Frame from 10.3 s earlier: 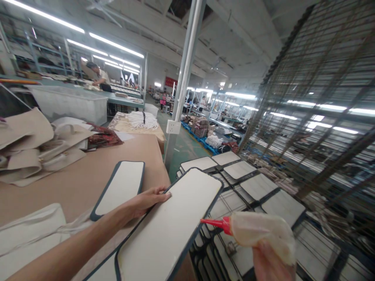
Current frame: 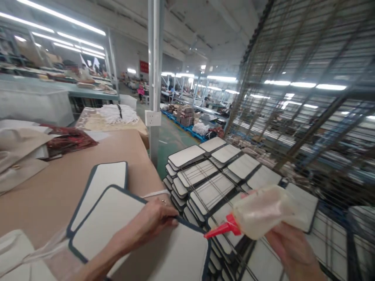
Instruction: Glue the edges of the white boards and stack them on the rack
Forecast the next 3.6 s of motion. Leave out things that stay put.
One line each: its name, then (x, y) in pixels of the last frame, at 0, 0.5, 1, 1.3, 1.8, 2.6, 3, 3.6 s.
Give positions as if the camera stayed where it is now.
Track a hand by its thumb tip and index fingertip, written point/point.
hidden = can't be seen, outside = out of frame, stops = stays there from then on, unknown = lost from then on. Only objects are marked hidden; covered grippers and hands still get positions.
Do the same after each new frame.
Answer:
glue bottle with red nozzle: (262, 212) (302, 235) (313, 243) (319, 246) (307, 240) (293, 244) (299, 254) (306, 244)
white board with dark edging: (139, 244) (168, 256) (177, 276) (171, 271) (155, 252) (151, 245) (150, 239) (161, 234)
left hand: (176, 220)/(169, 230) (213, 241)/(207, 241) (228, 261)/(221, 250) (222, 244)/(212, 241) (201, 215)/(187, 216) (192, 200)/(178, 203) (188, 197)/(174, 199) (181, 190)/(170, 195)
right hand: (268, 214)/(264, 191) (311, 243)/(298, 200) (322, 254)/(302, 206) (323, 255)/(312, 214) (312, 249)/(313, 214) (291, 253)/(300, 225) (290, 280)/(297, 280) (298, 256)/(303, 243)

